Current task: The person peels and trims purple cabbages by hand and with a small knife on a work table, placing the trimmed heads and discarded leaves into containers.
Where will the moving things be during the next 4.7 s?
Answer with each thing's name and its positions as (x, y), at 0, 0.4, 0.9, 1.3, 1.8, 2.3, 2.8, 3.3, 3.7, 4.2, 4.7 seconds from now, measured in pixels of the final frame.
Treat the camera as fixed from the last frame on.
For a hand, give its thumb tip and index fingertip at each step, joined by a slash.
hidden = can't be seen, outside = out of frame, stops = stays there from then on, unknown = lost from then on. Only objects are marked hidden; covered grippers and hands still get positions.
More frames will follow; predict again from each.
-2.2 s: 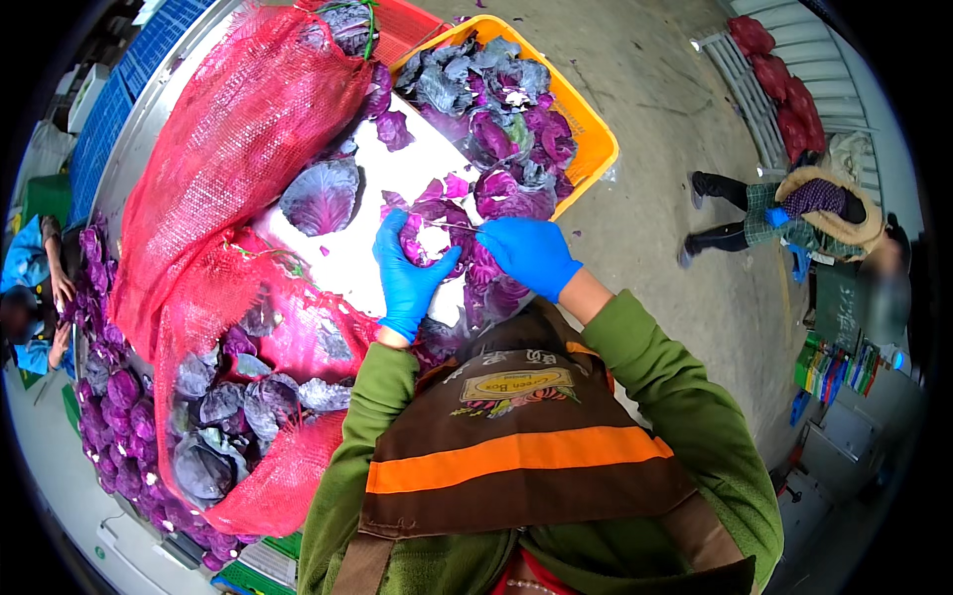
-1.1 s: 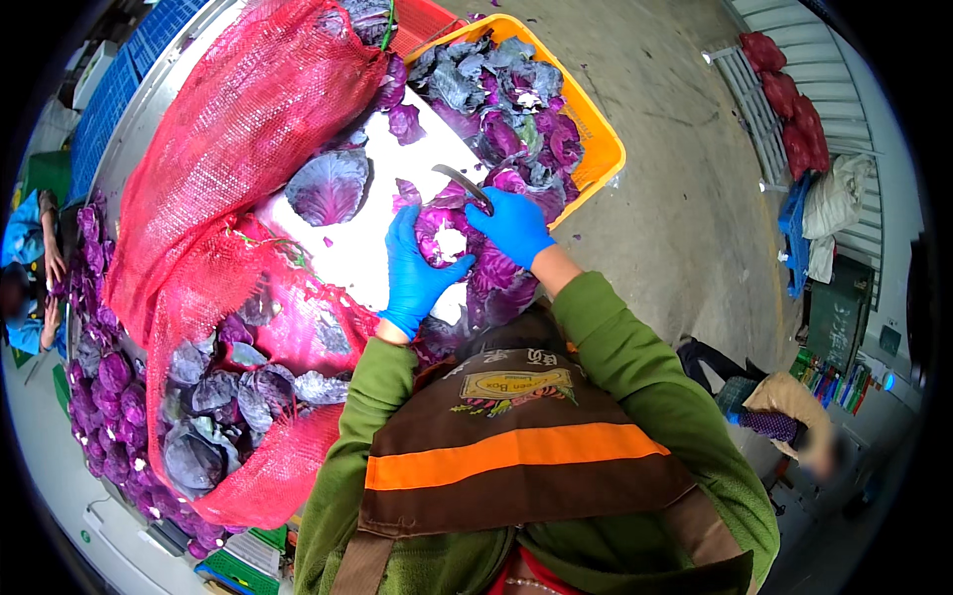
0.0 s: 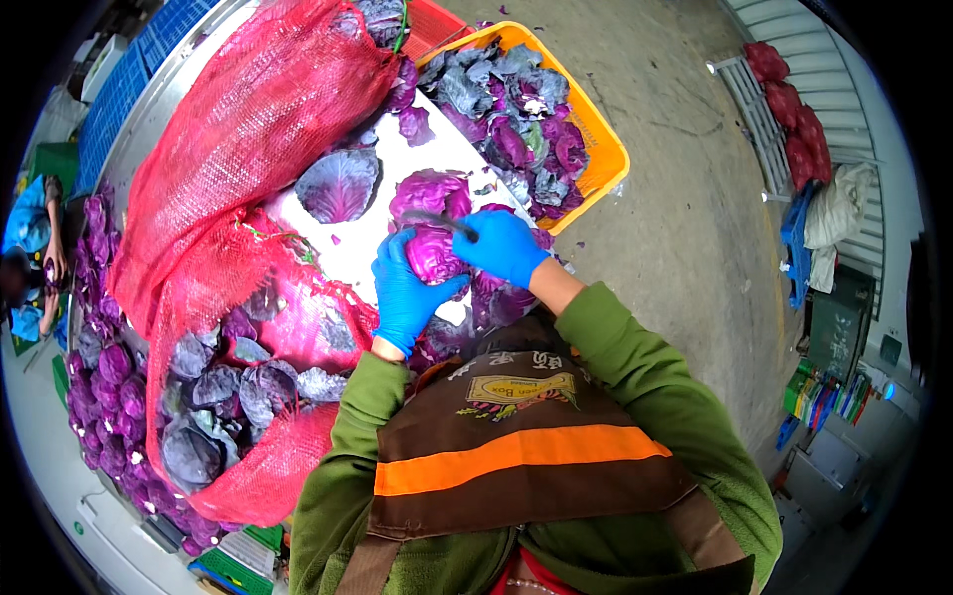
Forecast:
peeled purple cabbage: (435, 254) (438, 253) (428, 256) (429, 261) (429, 262) (423, 261) (436, 265) (440, 260) (416, 265) (400, 269) (413, 254)
small curved knife: (447, 223) (461, 196) (465, 180) (476, 199) (458, 231) (472, 195) (449, 239) (519, 185) (447, 237) (479, 170) (447, 207)
left hand: (460, 281)/(409, 232) (463, 270)/(413, 227) (455, 280)/(394, 231) (455, 282)/(396, 238) (450, 279)/(397, 239) (406, 255)/(403, 240) (409, 252)/(430, 242) (398, 244)/(428, 241) (418, 264)/(374, 252) (384, 274)/(375, 251) (397, 265)/(386, 247)
right hand: (450, 244)/(466, 240) (439, 228)/(467, 235) (439, 208)/(462, 211) (458, 228)/(461, 217) (461, 260)/(467, 244) (469, 217)/(482, 216) (452, 268)/(463, 247) (491, 194)/(490, 209) (438, 262)/(452, 242) (454, 188)/(465, 205) (435, 232)/(443, 220)

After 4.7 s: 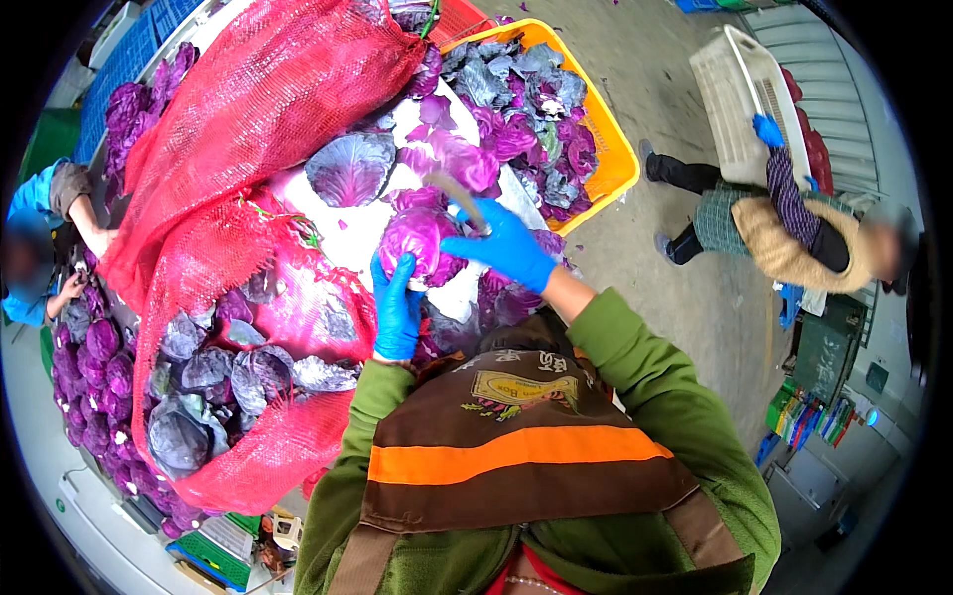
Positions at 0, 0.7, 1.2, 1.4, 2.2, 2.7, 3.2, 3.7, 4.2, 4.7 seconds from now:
peeled purple cabbage: (421, 247) (414, 268) (411, 260) (404, 252) (415, 246) (440, 248) (435, 249) (472, 245) (455, 245) (451, 248)
small curved knife: (465, 202) (504, 171) (497, 179) (488, 196) (501, 184) (471, 222) (444, 206) (494, 183) (490, 231) (481, 244)
left hand: (405, 257)/(393, 237) (347, 274)/(400, 238) (352, 262)/(405, 241) (344, 261)/(394, 234) (377, 250)/(402, 228) (400, 261)/(451, 273) (455, 284)/(401, 221) (497, 279)/(440, 215) (478, 258)/(427, 232) (477, 257)/(441, 231)
right hand: (452, 227)/(459, 216) (486, 197)/(491, 181) (481, 232)/(477, 230) (469, 245)/(464, 228) (478, 211)/(474, 219) (464, 248)/(468, 222) (450, 253)/(439, 208) (505, 211)/(503, 190) (515, 256)/(505, 236) (502, 264)/(500, 234)

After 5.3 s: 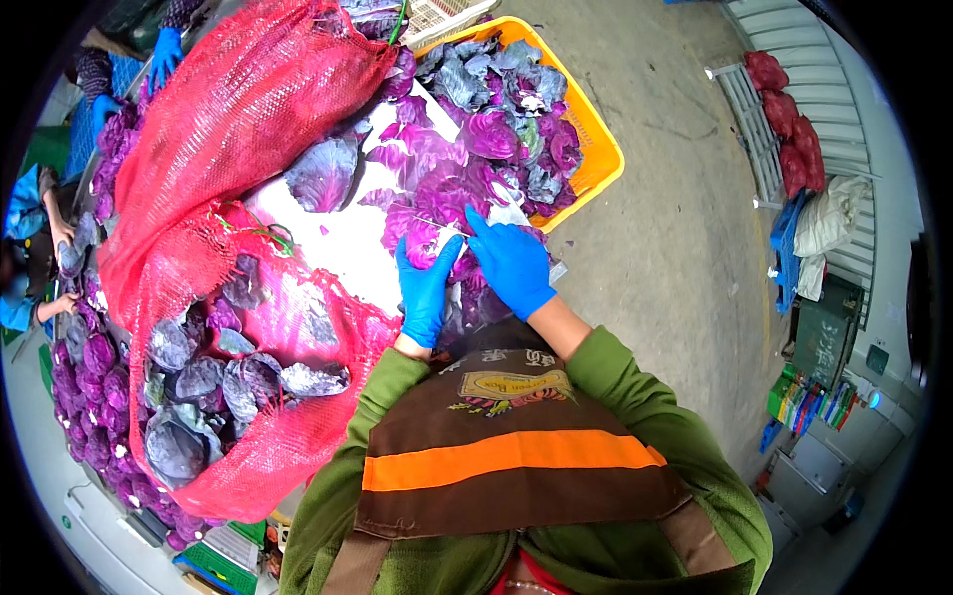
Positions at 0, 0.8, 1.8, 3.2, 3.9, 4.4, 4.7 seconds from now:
peeled purple cabbage: (432, 244) (435, 243) (433, 250) (450, 250) (434, 255) (435, 270) (442, 268)
small curved knife: (451, 229) (460, 229) (470, 223) hidden (521, 162) (455, 204) (456, 235)
left hand: (456, 245)/(419, 228) (456, 242)/(421, 227) (457, 274)/(405, 236) (474, 280)/(422, 223) (454, 282)/(402, 230) (399, 261)/(421, 249) (403, 258)/(431, 244)
right hand: (473, 244)/(471, 208) (482, 247)/(477, 215) (457, 229)/(471, 214) (447, 243)/(454, 200) (494, 177)/(507, 196) (470, 226)/(470, 215) (477, 250)/(469, 234)

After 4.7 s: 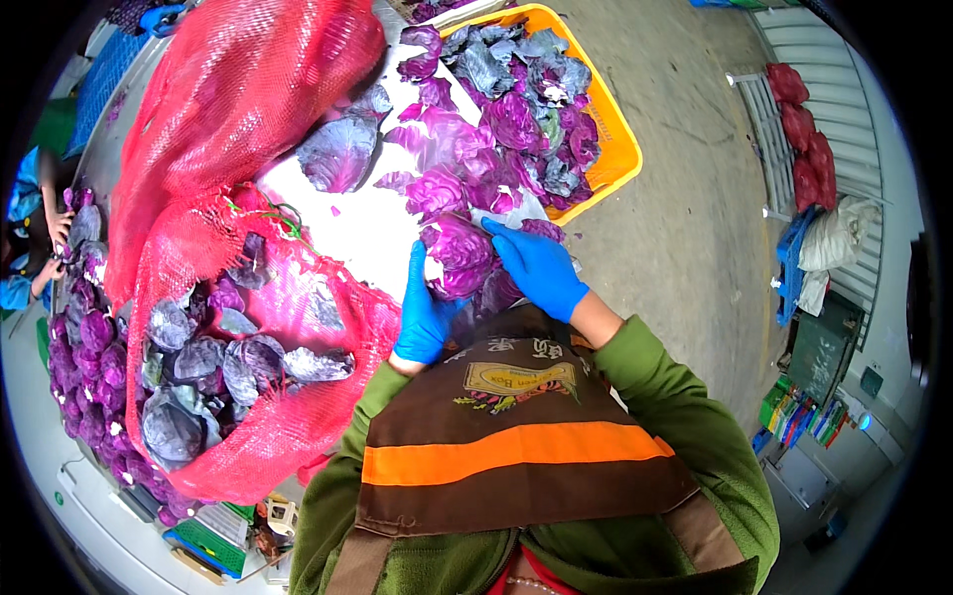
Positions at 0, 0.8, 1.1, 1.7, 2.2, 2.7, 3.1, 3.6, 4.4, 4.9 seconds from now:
peeled purple cabbage: (456, 257) (468, 255) (468, 259) (468, 258) (462, 259) (455, 265) (450, 262) (432, 238) (449, 231) (449, 249)
small curved knife: (474, 225) (503, 262) (537, 293) (508, 206) (476, 220) (506, 172) (562, 144) (509, 195) (548, 190) (485, 219)
left hand: (418, 244)/(445, 232) (448, 243)/(460, 234) (457, 247)/(456, 246) (464, 255)/(453, 249) (459, 259)/(449, 248) (419, 287)/(428, 253) (414, 295)/(413, 246) (407, 269)/(398, 215) (380, 220)/(429, 206) (419, 255)/(444, 258)
right hand: (495, 243)/(486, 225) (524, 279)/(527, 276) (558, 234)/(558, 224) (506, 232)/(515, 204) (478, 250)/(482, 222) (513, 192)/(515, 176) (543, 163)/(557, 144) (483, 238)/(482, 237) (506, 213)/(513, 208) (474, 251)/(481, 202)

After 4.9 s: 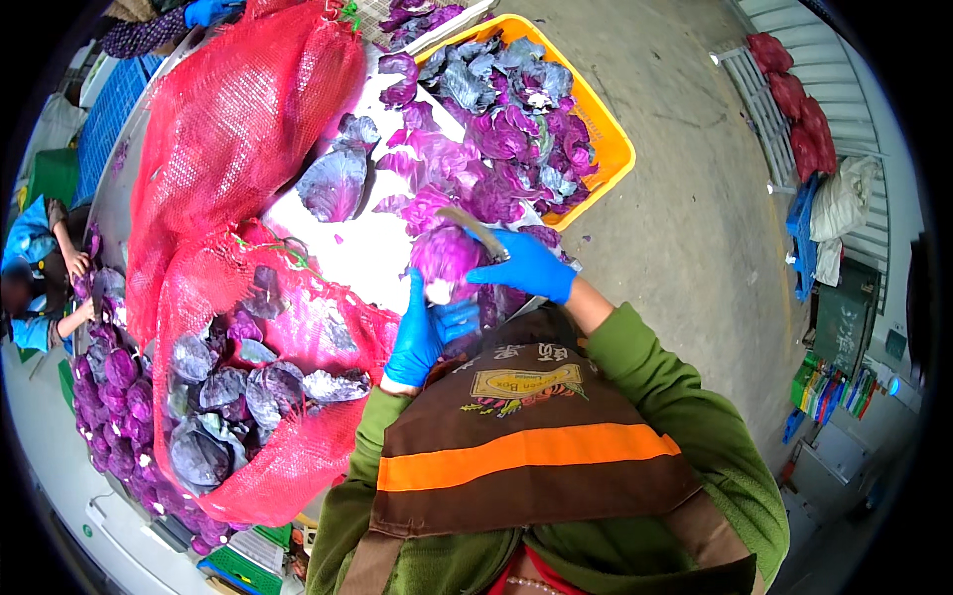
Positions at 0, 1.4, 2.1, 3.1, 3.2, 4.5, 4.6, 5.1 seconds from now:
peeled purple cabbage: (450, 265) (458, 241) (451, 246) (462, 267) (462, 261) (445, 247) (445, 244) (413, 275)
small curved knife: (479, 232) (463, 233) (483, 211) (500, 216) (503, 208) (465, 243) (463, 237) (471, 228)
left hand: (420, 274)/(448, 275) (482, 270)/(418, 213) (481, 270)/(409, 238) (491, 295)/(417, 255) (492, 292)/(421, 251) (476, 263)/(417, 245) (476, 260)/(418, 244) (432, 287)/(388, 252)
right hand: (472, 264)/(475, 217) (475, 251)/(480, 214) (474, 216)/(481, 197) (478, 257)/(483, 234) (481, 252)/(485, 236) (495, 253)/(495, 250) (494, 249)/(494, 245) (470, 239)/(477, 231)

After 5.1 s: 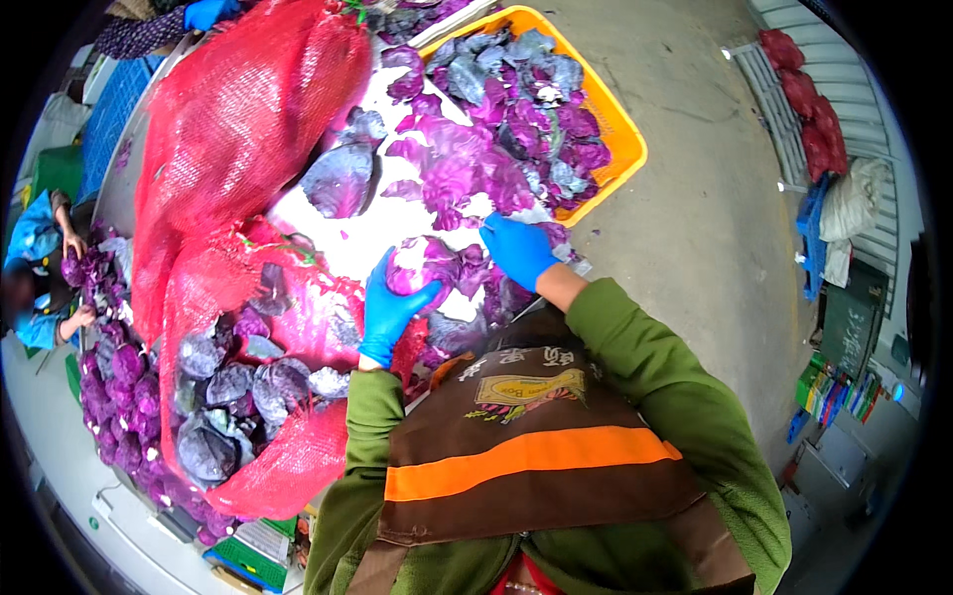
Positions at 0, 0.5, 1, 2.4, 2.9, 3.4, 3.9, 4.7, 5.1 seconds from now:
peeled purple cabbage: (421, 272) (367, 280) (329, 348) (161, 516) (147, 499) (138, 508) hidden hidden hidden
small curved knife: (481, 223) (500, 103) (361, 253) (284, 279) (452, 223) (231, 371) (203, 382) (514, 179) (453, 210)
cabbage with gray-blue outer leaves: (207, 451) (207, 451) (207, 451) (207, 451) (207, 451) (204, 448) (211, 440) (440, 278) (462, 265)
left hand: (440, 283)/(396, 247) (324, 297)/(353, 258) (335, 337)/(316, 294) (180, 492)/(163, 453) (152, 489)/(151, 500) (217, 465)/(186, 453) (242, 468)/(188, 460) (408, 319)/(371, 304) (449, 271)/(428, 247)
right hand: (480, 234)/(487, 226) (499, 133)/(509, 107) (354, 309)/(353, 276) (292, 314)/(285, 257) (453, 255)/(455, 229) (242, 397)/(241, 378) (210, 418)/(211, 393) (492, 205)/(491, 204) (466, 263)/(448, 196)

